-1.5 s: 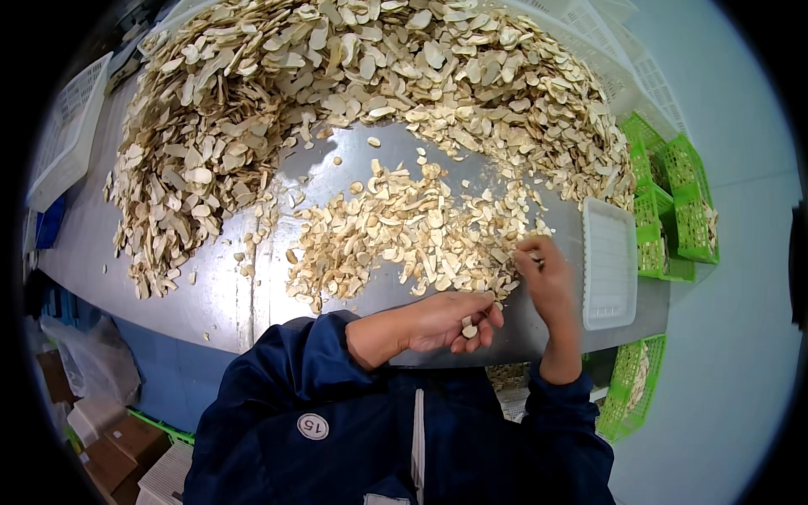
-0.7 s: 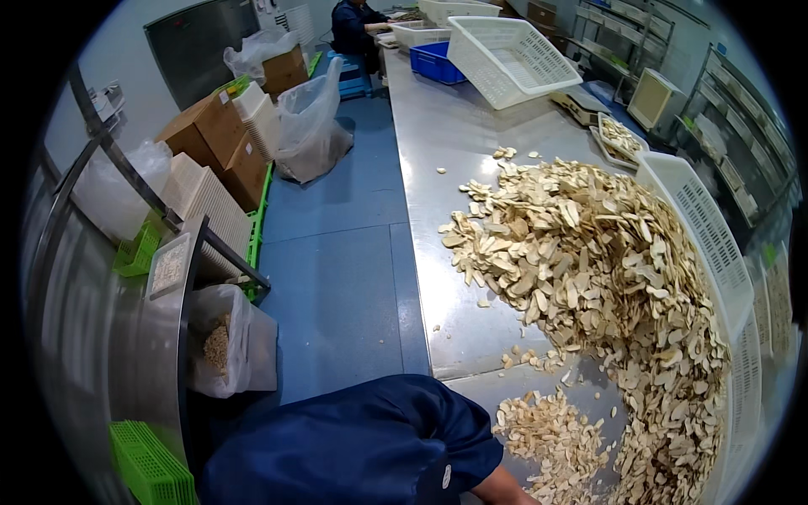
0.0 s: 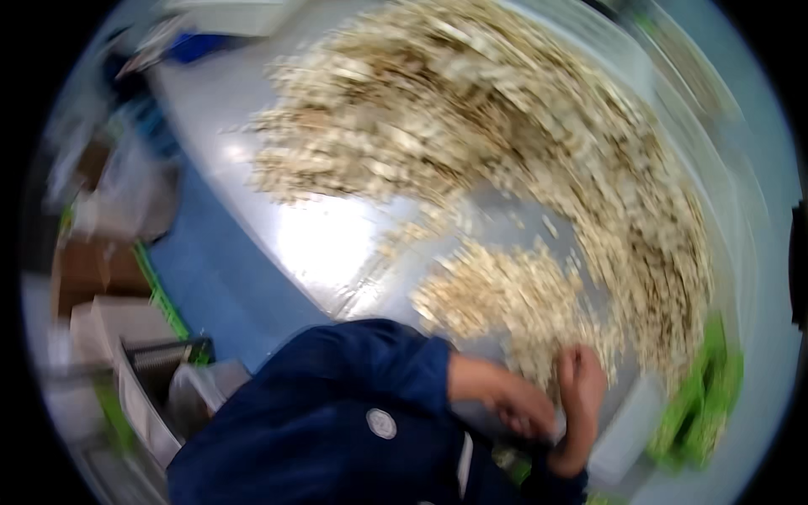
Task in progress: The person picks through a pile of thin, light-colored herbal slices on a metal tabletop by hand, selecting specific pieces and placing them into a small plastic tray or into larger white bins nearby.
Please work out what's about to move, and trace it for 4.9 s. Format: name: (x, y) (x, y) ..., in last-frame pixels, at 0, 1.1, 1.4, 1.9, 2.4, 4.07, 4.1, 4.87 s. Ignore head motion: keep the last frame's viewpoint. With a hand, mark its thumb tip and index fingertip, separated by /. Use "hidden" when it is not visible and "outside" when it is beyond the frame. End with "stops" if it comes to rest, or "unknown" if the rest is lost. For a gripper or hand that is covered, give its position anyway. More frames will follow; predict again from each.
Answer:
handful of pale herbal slices: hidden (522, 421) (507, 435) (526, 412) (521, 421) hidden hidden hidden
small pile of herbal slice fragments: (518, 300) (518, 300) (519, 305) (517, 308) (521, 310) (566, 354) (566, 354) (545, 315)
left hand: (550, 433)/(536, 441) (554, 409)/(537, 437) (536, 443)/(513, 453) (558, 400)/(544, 422) (548, 417)/(536, 432) (539, 361)/(546, 354) (530, 355)/(538, 347) (518, 318)/(526, 308)
right hand: (569, 355)/(572, 357) (565, 391)/(570, 380) (538, 377)/(544, 370) (607, 352)/(612, 343) (591, 359)/(597, 349) (514, 486)/(517, 478) (516, 485)/(523, 474) (568, 335)/(572, 321)

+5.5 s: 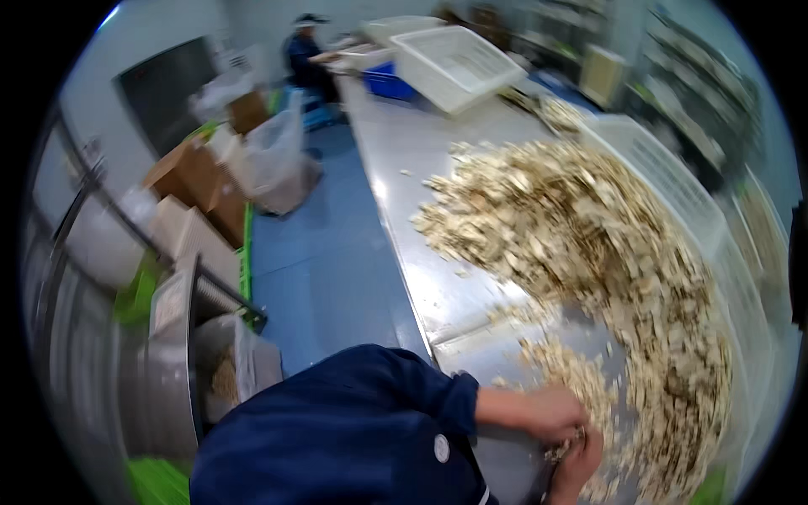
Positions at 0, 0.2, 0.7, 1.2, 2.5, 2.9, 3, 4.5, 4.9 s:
small pile of herbal slice fragments: (578, 389) (581, 396) (588, 428) (580, 404) (583, 424) stops
left hand: (567, 432)/(566, 424) (549, 409)/(552, 402) (585, 408)/(594, 404) (617, 444)/(628, 435) (601, 428)/(604, 422) (589, 409)/(594, 404) (587, 410)/(596, 405) (589, 421)/(595, 417) (584, 435)/(593, 428)
right hand: (580, 436)/(583, 424) (586, 437)/(592, 421) (606, 462)/(611, 459) (616, 456)/(626, 449) (614, 462)/(616, 452) (589, 442)/(599, 432) (584, 440)/(594, 430) (590, 447)/(595, 445) (605, 458)/(606, 452)

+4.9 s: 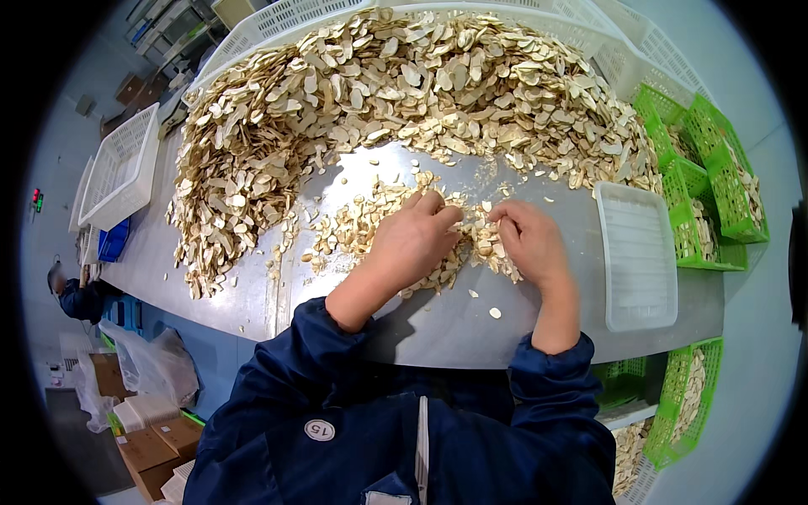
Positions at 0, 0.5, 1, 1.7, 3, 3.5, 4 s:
left hand: (451, 235)/(451, 221) (451, 231)/(449, 223) (415, 226)/(426, 220) (333, 274)/(320, 242) (411, 228)/(412, 218) (377, 255)/(381, 245) (393, 264)/(390, 244)
right hand: (502, 222)/(496, 217) (489, 236)/(494, 229) (506, 243)/(509, 227) (509, 235)/(504, 225) (498, 237)/(485, 222) (426, 216)/(431, 204) (414, 242)/(414, 230)

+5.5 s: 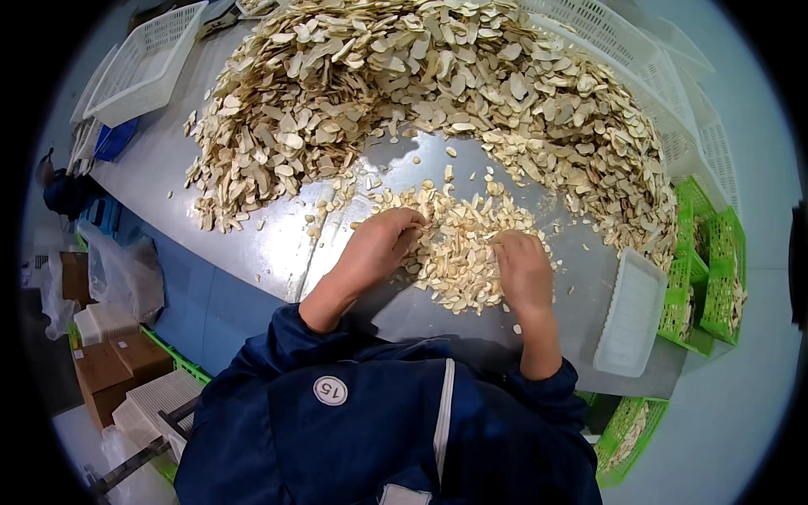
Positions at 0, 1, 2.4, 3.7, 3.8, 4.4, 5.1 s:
left hand: (415, 234)/(421, 220) (417, 283)/(421, 257) (436, 315)/(434, 302) (443, 271)/(440, 259) (441, 269)/(436, 258) (382, 235)/(375, 219) (429, 230)/(424, 217)
right hand: (499, 249)/(498, 237) (480, 258)/(481, 241) (451, 217)/(447, 204) (444, 269)/(443, 247) (443, 268)/(440, 247) (446, 202)/(442, 193) (442, 220)/(442, 200)

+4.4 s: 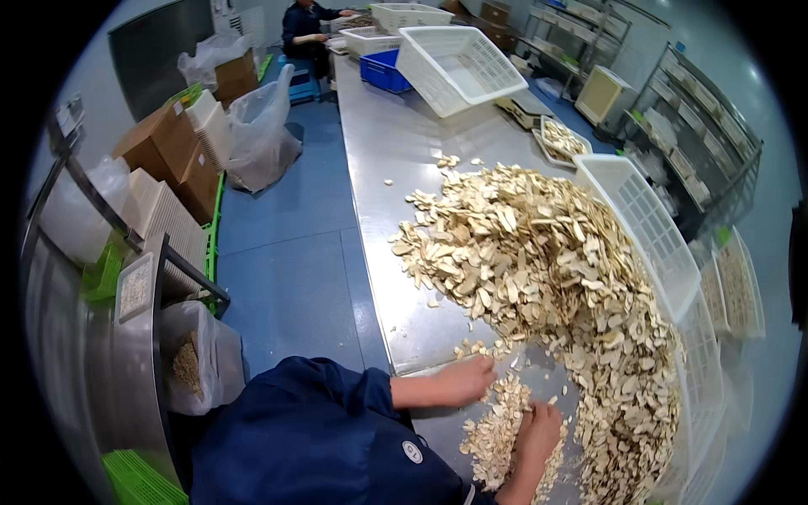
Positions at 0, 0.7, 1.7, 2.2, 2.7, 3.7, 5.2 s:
small pile of herbal slice fragments: (505, 432) (511, 443) (510, 444) (508, 434) (521, 448) (506, 441) (511, 445)
left hand: (480, 391)/(488, 378) (515, 421)/(520, 411) (510, 422)/(508, 415) (488, 402)/(497, 383) (490, 437)/(512, 414) (540, 400)/(541, 394) (543, 407)/(547, 402)
right hand: (531, 411)/(533, 404) (522, 420)/(533, 410) (517, 423)/(519, 418) (520, 433)/(520, 425) (516, 451)/(516, 442) (549, 444)/(557, 437) (539, 472)/(544, 466)

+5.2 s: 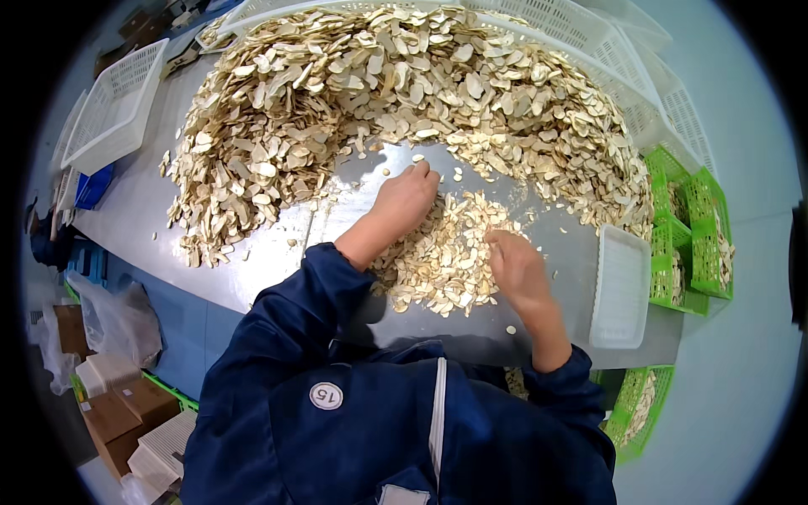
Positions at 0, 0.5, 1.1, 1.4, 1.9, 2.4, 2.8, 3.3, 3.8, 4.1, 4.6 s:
small pile of herbal slice fragments: (444, 252) (452, 250) (463, 250) (455, 246) (447, 250) (443, 249) (444, 251) (448, 243) (442, 251) stops
left hand: (429, 192)/(428, 185) (416, 233)/(423, 228) (446, 265)/(446, 253) (421, 252)/(423, 244) (391, 258)/(400, 241) (401, 299)/(406, 281) (402, 288)/(404, 275) (416, 267)/(416, 256) (383, 266)/(381, 237) (394, 266)/(399, 244) (391, 260)/(401, 253)
right hand: (496, 244)/(493, 235) (473, 262)/(471, 252) (511, 326)/(515, 306) (470, 276)/(472, 254) (453, 255)/(439, 240) (462, 240)/(460, 229) (433, 242)/(427, 229) (434, 268)/(431, 254) (468, 228)/(469, 222) (463, 252)/(462, 241) (478, 250)/(476, 240)

